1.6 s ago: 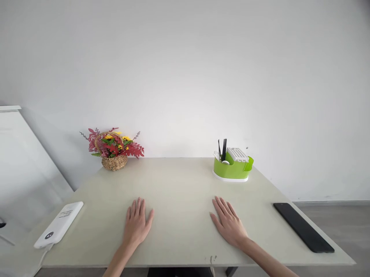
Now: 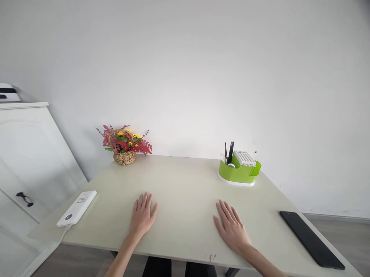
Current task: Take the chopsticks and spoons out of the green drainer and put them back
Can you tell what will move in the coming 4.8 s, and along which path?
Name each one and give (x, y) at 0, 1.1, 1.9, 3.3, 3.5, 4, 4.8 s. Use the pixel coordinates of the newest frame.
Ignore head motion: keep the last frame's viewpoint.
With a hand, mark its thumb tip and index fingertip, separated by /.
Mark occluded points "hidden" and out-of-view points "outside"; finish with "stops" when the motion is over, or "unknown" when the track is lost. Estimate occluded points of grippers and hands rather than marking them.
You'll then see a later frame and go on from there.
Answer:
green and white utensil drainer: (239, 172) (239, 172) (239, 172) (238, 172) (234, 172) (218, 170) (202, 175)
right hand: (215, 220)/(217, 204) (215, 220)/(218, 204) (242, 194)/(248, 183) (243, 193)/(246, 192) (237, 192)/(242, 193) (219, 191)/(222, 193) (200, 196)/(201, 201)

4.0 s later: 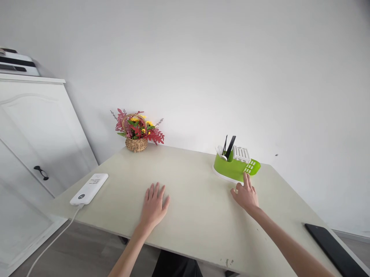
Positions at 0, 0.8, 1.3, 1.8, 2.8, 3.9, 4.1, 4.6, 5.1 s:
green and white utensil drainer: (235, 167) (218, 169) (207, 175) (206, 178) (206, 173) stops
bunch of black chopsticks: (229, 148) (229, 148) (229, 148) (229, 148) (229, 148) (165, 137) (139, 164) (137, 183) (140, 186)
left hand: (168, 198)/(165, 187) (168, 198)/(165, 187) (168, 198)/(165, 187) (168, 199)/(165, 187) (191, 139)/(185, 137) (156, 120)/(157, 118) (152, 142)/(152, 142) (152, 164)/(152, 167) (152, 167)/(151, 169)
right hand: (234, 188)/(236, 191) (214, 191)/(214, 196) (208, 204)/(208, 206) (213, 207)/(210, 202) (212, 199)/(208, 187) (215, 201)/(210, 188) (214, 202)/(210, 190) (214, 204)/(210, 193) (213, 204)/(209, 194)

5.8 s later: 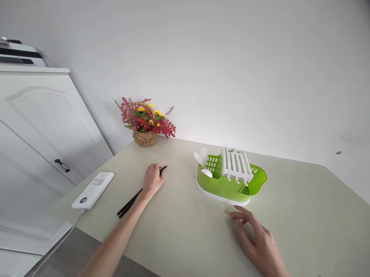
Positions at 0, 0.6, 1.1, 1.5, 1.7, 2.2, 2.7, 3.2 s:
bunch of white spoons: (203, 162) (203, 162) (203, 162) (203, 162) (203, 162) (204, 161) (208, 157) (209, 157)
left hand: (163, 170)/(163, 169) (163, 171)/(163, 168) (181, 158)/(180, 154) (219, 177)/(215, 145) (218, 176)/(216, 146) (215, 166)/(215, 162) (217, 158)/(213, 160) (216, 157)/(214, 160)

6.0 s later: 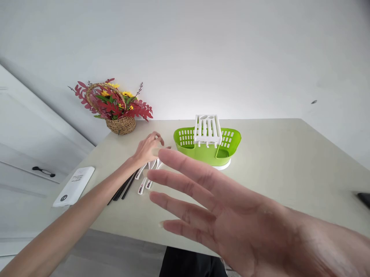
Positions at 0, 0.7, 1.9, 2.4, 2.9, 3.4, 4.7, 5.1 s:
green and white utensil drainer: (206, 145) (206, 145) (163, 130) (158, 134) (150, 137) stops
left hand: (170, 148)/(163, 146) (233, 136)/(231, 119) (158, 120)/(161, 106) (152, 127)/(150, 113) (180, 212)/(183, 221) (177, 211)/(180, 219) (117, 215)/(115, 210) (115, 204)/(101, 195)

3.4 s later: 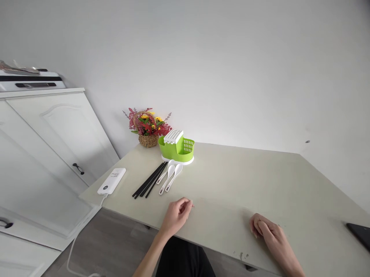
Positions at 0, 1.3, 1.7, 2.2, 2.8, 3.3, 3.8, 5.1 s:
left hand: (194, 203)/(194, 212) (152, 199)/(148, 197) (147, 194)/(137, 186) (146, 190)/(141, 179) (145, 190)/(144, 181) (153, 187)/(151, 178) (158, 186)/(155, 174) (156, 186)/(155, 175)

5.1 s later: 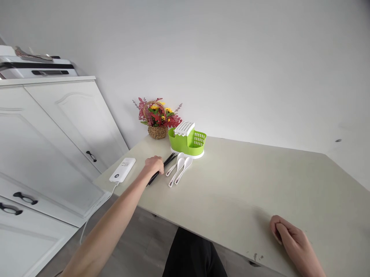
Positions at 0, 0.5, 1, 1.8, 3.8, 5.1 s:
bunch of black chopsticks: (161, 168) (159, 169) (160, 169) (160, 168) (218, 191) (217, 194)
left hand: (164, 177)/(164, 165) (160, 176)/(162, 166) (162, 175)/(162, 165) (166, 174)/(165, 163) (218, 197)/(224, 193) (183, 172)/(175, 164)

